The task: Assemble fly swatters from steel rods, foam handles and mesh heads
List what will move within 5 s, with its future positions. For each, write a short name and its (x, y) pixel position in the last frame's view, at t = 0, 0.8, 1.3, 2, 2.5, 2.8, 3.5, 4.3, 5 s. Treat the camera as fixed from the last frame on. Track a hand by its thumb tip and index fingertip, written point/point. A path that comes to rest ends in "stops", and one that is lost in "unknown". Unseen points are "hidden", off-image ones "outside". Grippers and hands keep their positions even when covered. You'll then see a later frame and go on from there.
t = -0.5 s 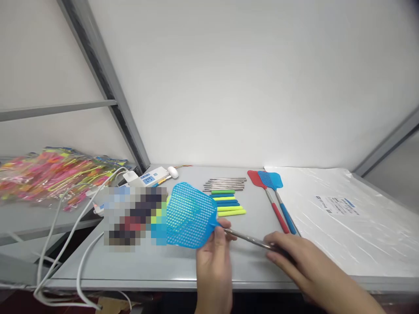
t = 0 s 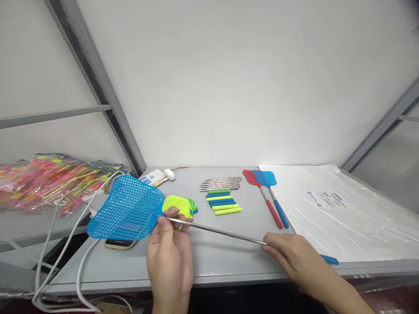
blue fly swatter: (203, 228) (190, 214) (179, 198) (177, 187) (170, 184) (173, 167) (218, 203) (229, 223) (264, 191)
left hand: (163, 216)/(172, 214) (237, 225)/(248, 226) (176, 196)/(189, 200) (205, 195)/(219, 202) (185, 185)/(203, 191) (249, 202)/(256, 196) (229, 202)/(243, 202) (215, 208)/(220, 193) (221, 219)/(226, 210)
right hand: (264, 244)/(274, 257) (266, 239)/(275, 247) (296, 236)/(305, 244) (291, 231)/(296, 237) (288, 229)/(294, 236) (280, 232)/(284, 242) (279, 237)/(283, 245) (257, 252)/(261, 261) (272, 198)/(273, 203)

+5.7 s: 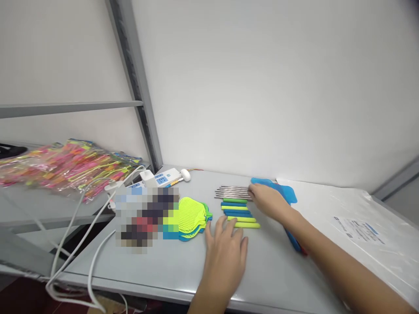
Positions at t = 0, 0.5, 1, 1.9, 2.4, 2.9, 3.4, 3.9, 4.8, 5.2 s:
lime foam handle: (245, 225) (249, 235) (245, 260) (251, 244) (246, 248) hidden hidden hidden (240, 261) (240, 262)
telescopic steel rod: hidden (236, 187) (269, 158) (287, 213) (263, 225) (228, 216) (171, 213) (194, 217) (259, 239) (262, 241)
lime mesh swatter head: (187, 215) (187, 215) (187, 215) (187, 215) (187, 215) (187, 215) (186, 216) (208, 224) (293, 211) (297, 211)
left hand: (244, 237)/(247, 235) (238, 242)/(242, 235) (252, 263)/(241, 258) (257, 245)/(252, 256) (250, 249)/(250, 263) (231, 247)/(227, 271) (169, 226)/(175, 218) (189, 231)/(199, 229) (257, 252)/(260, 246) (259, 254)/(263, 247)
right hand: (253, 191)/(252, 196) (232, 185)/(232, 188) (264, 160)/(268, 156) (275, 202)/(279, 208) (265, 190)/(266, 215) (225, 192)/(221, 217) (183, 232)/(184, 208) (217, 236)/(205, 232) (292, 220)/(292, 221) (296, 220)/(293, 222)

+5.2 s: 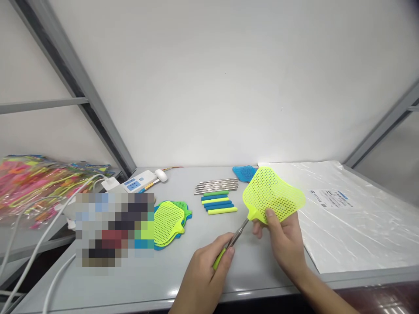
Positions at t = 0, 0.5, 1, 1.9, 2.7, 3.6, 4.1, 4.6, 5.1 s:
lime foam handle: (219, 258) (222, 254) (215, 252) outside hidden (155, 285) (106, 287) (133, 283) (135, 288)
telescopic steel rod: (238, 233) (239, 230) (238, 228) (245, 240) (298, 230) (306, 240) (310, 237) (328, 230) (342, 234)
lime mesh swatter head: (272, 195) (271, 195) (272, 193) (260, 204) (381, 207) outside outside outside outside
left hand: (234, 247)/(241, 238) (233, 249)/(238, 232) (232, 242)/(238, 233) (249, 240)/(255, 258) (267, 249)/(254, 269) (222, 266)/(213, 272) (189, 267)/(175, 271) (205, 263)/(193, 268) (213, 267)/(202, 268)
right hand: (267, 207)/(267, 208) (267, 206)/(267, 206) (259, 204)/(261, 218) (246, 224)/(248, 230) (279, 221)/(276, 247) (270, 234)/(279, 272) (318, 215)/(332, 249) (299, 223)/(305, 257) (275, 236)/(280, 257)

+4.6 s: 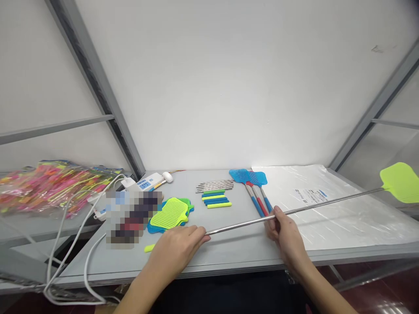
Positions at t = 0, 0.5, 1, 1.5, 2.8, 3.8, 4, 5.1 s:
lime foam handle: (153, 248) (155, 250) (157, 253) (196, 236) (177, 225) (168, 222) (173, 223) (184, 225)
telescopic steel rod: (293, 211) (299, 212) (311, 222) (309, 208) (276, 207) (256, 213) (256, 215) (229, 217)
lime mesh swatter head: (401, 182) (406, 179) (401, 174) (396, 169) (394, 186) (362, 201) (360, 204) (291, 206)
left hand: (204, 238)/(195, 243) (210, 240)/(202, 242) (212, 245)/(203, 249) (198, 237)/(200, 241) (177, 229)/(180, 224) (167, 228)/(170, 223) (175, 228)/(176, 227) (184, 228)/(186, 225)
right hand: (275, 208)/(279, 233) (255, 216)/(260, 233) (255, 223)/(264, 249) (265, 210)/(272, 234) (343, 195)/(333, 206) (311, 201)/(306, 212) (294, 206)/(292, 224) (287, 209)/(287, 214)

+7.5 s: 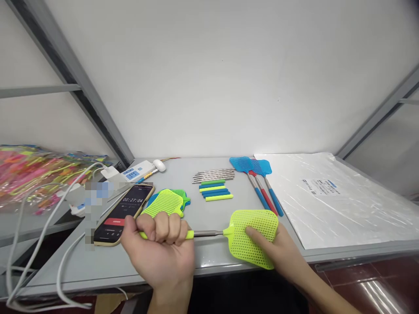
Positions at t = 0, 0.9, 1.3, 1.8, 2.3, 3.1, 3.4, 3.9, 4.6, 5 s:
lime foam handle: (168, 235) (189, 227) (226, 219) (258, 234) (258, 223) (265, 195) (267, 187) (271, 199) (271, 200) (279, 199)
telescopic steel rod: (209, 233) (226, 215) (237, 190) (240, 201) (240, 206) (269, 178) (262, 179) (263, 179) (263, 180) (276, 179)
lime mesh swatter head: (252, 237) (272, 204) (251, 153) (215, 162) (207, 176) (262, 160) (253, 163) (256, 162) (256, 163) (274, 163)
left hand: (137, 214)/(151, 242) (186, 227)/(189, 222) (230, 230)/(231, 213) (215, 203)/(217, 196) (217, 182)/(205, 168) (264, 207)/(268, 199) (262, 208)/(265, 198) (263, 206)/(267, 196) (273, 214)/(268, 194) (274, 215)/(268, 193)
right hand: (248, 228)/(240, 220) (280, 205)/(275, 181) (243, 196)/(234, 188) (238, 210)/(229, 203) (256, 225)/(247, 214) (271, 187)/(270, 181) (268, 188)/(265, 184) (276, 196)/(272, 193) (262, 181)/(266, 186) (278, 178)/(278, 188)

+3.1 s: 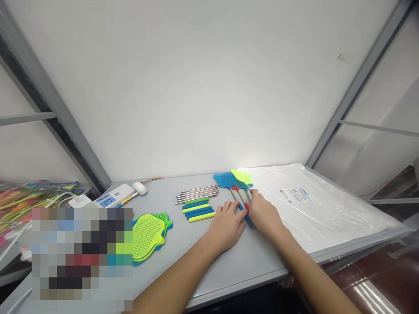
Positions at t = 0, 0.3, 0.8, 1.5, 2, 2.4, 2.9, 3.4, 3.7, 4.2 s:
lime foam handle: (248, 211) (250, 203) (254, 214) (255, 215) (261, 214) (257, 216) stops
lime mesh swatter head: (242, 177) (236, 180) (237, 179) (238, 179) (253, 178) (248, 177) (242, 181) (243, 180) (243, 180) (239, 181)
left hand: (247, 223)/(250, 215) (246, 225)/(248, 214) (246, 222)/(249, 212) (255, 230)/(250, 209) (257, 231)/(250, 208) (257, 231)/(251, 213) (254, 230)/(249, 217) (255, 231)/(248, 217) (254, 230)/(248, 218) (231, 233)/(228, 224)
right hand: (252, 202)/(252, 196) (250, 204)/(248, 200) (258, 210)/(254, 208) (245, 197)/(249, 201) (258, 193)/(259, 203) (253, 194)/(254, 200) (247, 196)/(249, 199) (247, 196)/(249, 198) (249, 194)/(251, 197) (240, 190)/(245, 193)

